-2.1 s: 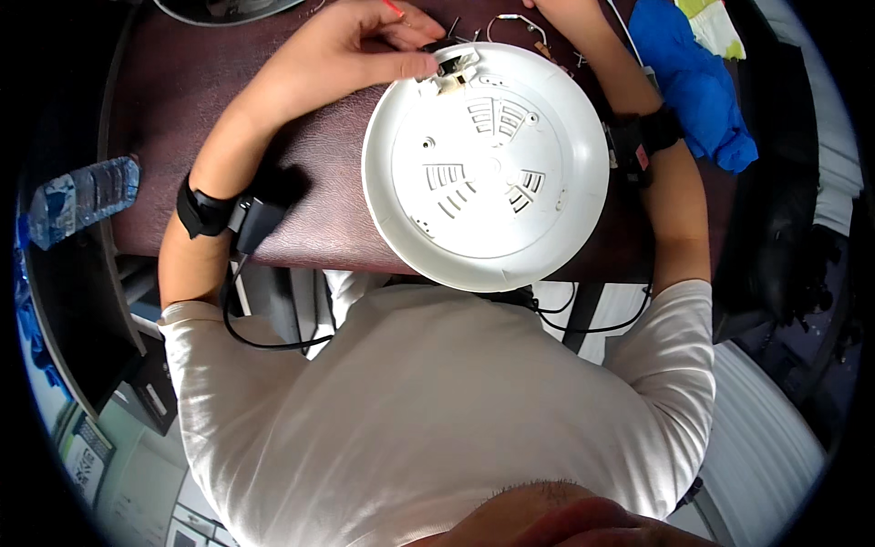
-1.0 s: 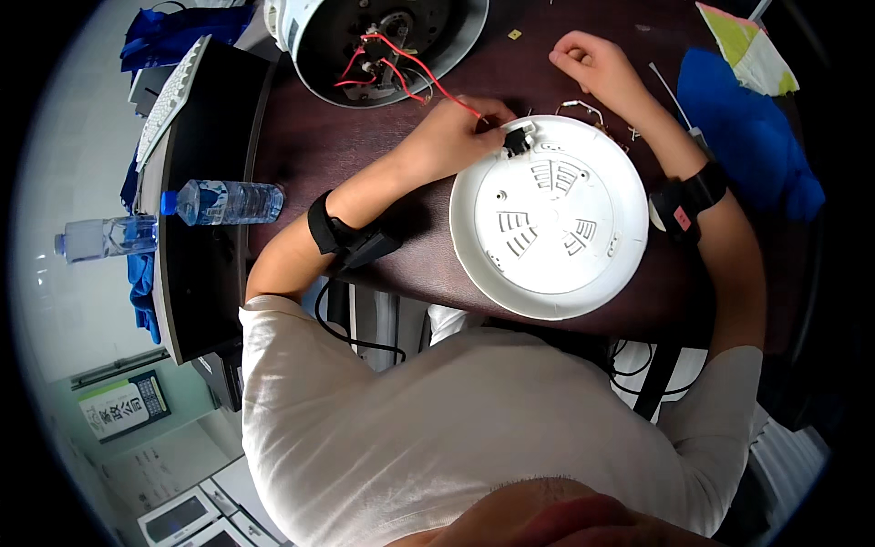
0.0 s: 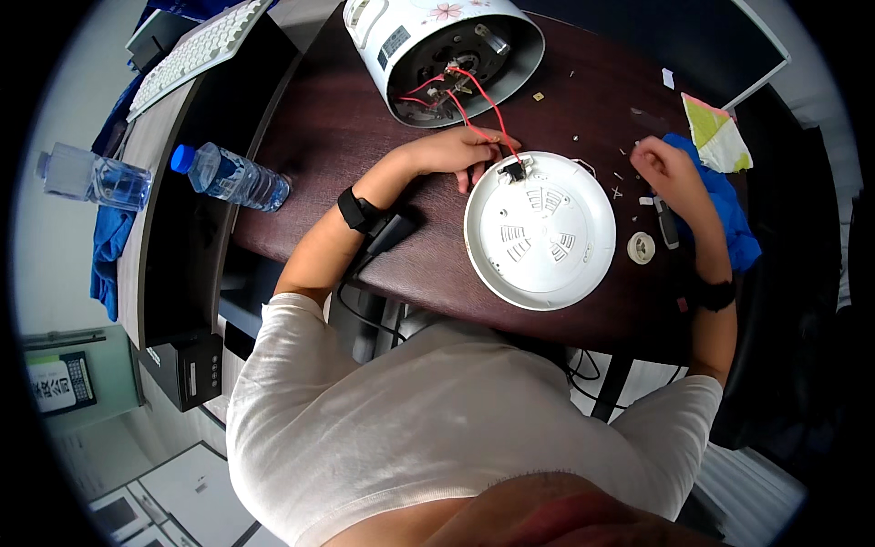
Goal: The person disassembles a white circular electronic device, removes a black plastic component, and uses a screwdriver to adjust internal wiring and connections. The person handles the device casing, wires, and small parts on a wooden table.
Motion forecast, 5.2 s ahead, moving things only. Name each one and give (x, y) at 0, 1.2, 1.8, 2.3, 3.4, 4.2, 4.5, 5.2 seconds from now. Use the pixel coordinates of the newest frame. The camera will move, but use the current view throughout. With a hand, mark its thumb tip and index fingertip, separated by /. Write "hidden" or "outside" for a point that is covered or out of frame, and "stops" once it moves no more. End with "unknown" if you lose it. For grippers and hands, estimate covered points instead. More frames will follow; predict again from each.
white round vented base cover: (540, 230) (549, 244) (539, 239) (563, 226) (584, 93) (583, 84) stops
black plastic power socket: (514, 171) (519, 185) (505, 187) (514, 179) (521, 175) hidden hidden hidden
grey and white screwdriver: (660, 208) (660, 208) (660, 208) (660, 208) (660, 208) (662, 197) (691, 211) (664, 257)
bunch of small screws and wire pieces: (608, 181) (608, 181) (608, 181) (608, 181) (608, 181) (603, 185) (612, 183) (632, 178)
left hand: (499, 165)/(518, 151) (492, 180)/(514, 173) (488, 182)/(513, 171) (503, 148)/(516, 159) (490, 162)/(507, 162) (580, 218)/(599, 165) (625, 221)/(637, 161) (612, 194)/(623, 180)
right hand: (634, 160)/(637, 161) (616, 235)/(612, 232) (614, 232)/(610, 226) (642, 210)/(644, 214) (644, 95)/(640, 112) (651, 197)/(659, 192) (675, 207)/(677, 200) (627, 252)/(645, 241)

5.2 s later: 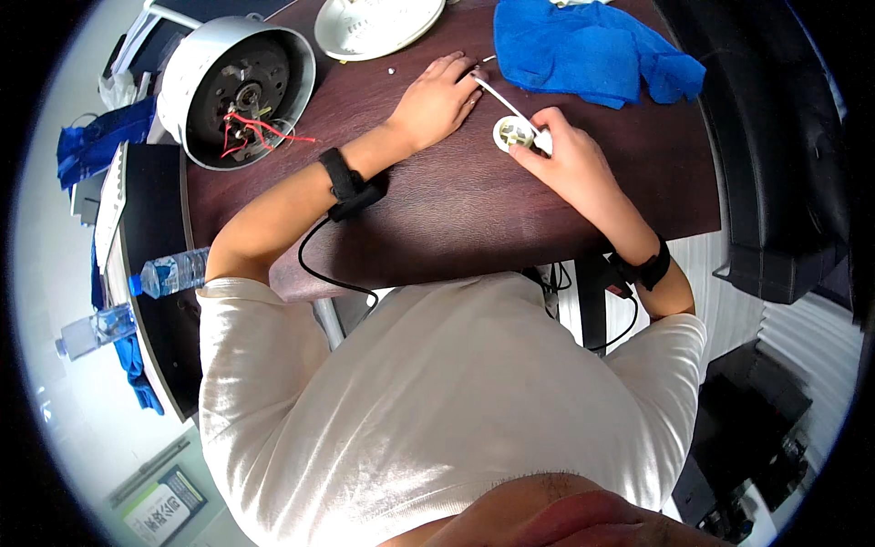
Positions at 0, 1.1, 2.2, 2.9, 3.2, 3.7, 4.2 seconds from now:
grey and white screwdriver: (539, 135) (562, 121) (473, 113) (460, 110) (465, 113) (440, 125) (383, 156)
small white round knob: (511, 134) (548, 119) (478, 113) (471, 110) (476, 113) (453, 120) (401, 140)
bunch of small screws and wire pieces: (480, 70) (493, 74) (291, 165) (241, 187) stops
left hand: (476, 96)/(480, 75) (491, 89)/(493, 64) (291, 186)/(293, 168) (235, 188)/(222, 173) (337, 217)/(333, 175) (390, 211)/(374, 152) (288, 212)/(260, 182)
right hand: (516, 149)/(536, 125) (548, 134)/(560, 121) (489, 122)/(502, 112) (485, 117)/(495, 107) (489, 118)/(501, 111) (468, 126)/(479, 115) (421, 154)/(428, 135)

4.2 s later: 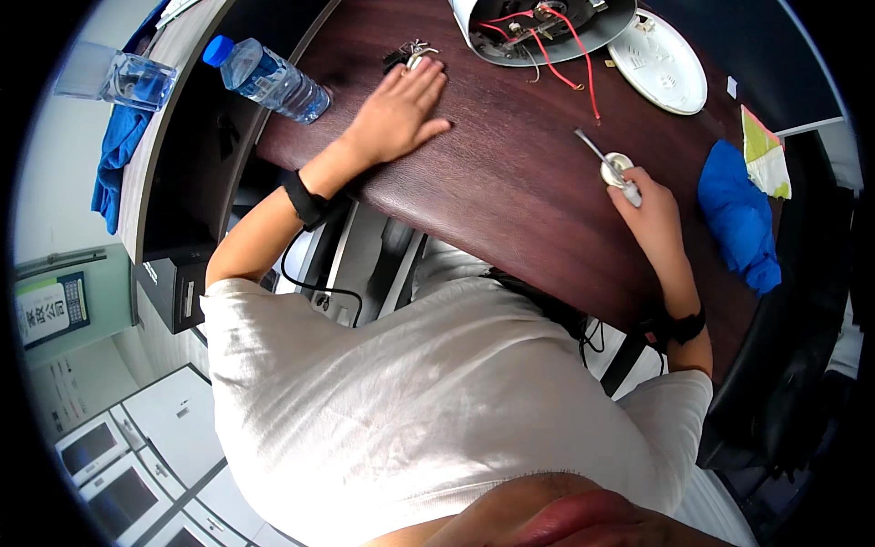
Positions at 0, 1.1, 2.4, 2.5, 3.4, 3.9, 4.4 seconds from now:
grey and white screwdriver: (618, 176) (655, 94) (620, 75) (622, 75) (622, 78) (621, 81) (609, 80)
small white round knob: (615, 168) (576, 147) stops
rice cooker body with red wires: (543, 26) (551, 5) stops
left hand: (449, 125)/(443, 73) outside outside stops
right hand: (613, 188)/(624, 178) (660, 120)/(665, 87) (613, 103)/(627, 74) (616, 102)/(628, 74) (612, 91)/(626, 70) (610, 92)/(621, 71) (611, 78)/(593, 80)

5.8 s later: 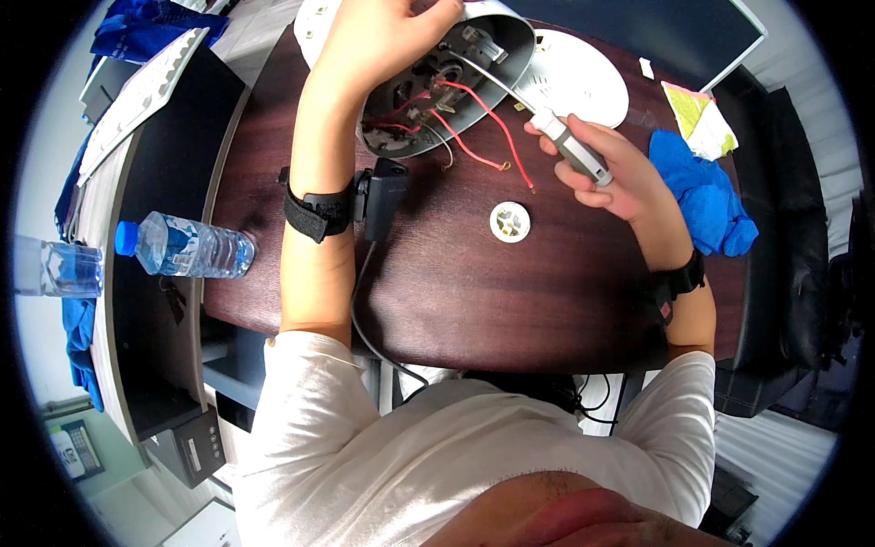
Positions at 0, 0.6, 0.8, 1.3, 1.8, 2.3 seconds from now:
grey and white screwdriver: (550, 124) (550, 111) (539, 104) (556, 125) (553, 117) (552, 118)
right hand: (564, 113)/(529, 128) (557, 125)/(562, 103) (568, 125)/(557, 96) (577, 156)/(574, 118) (572, 153)/(570, 119) (567, 120)/(551, 117)

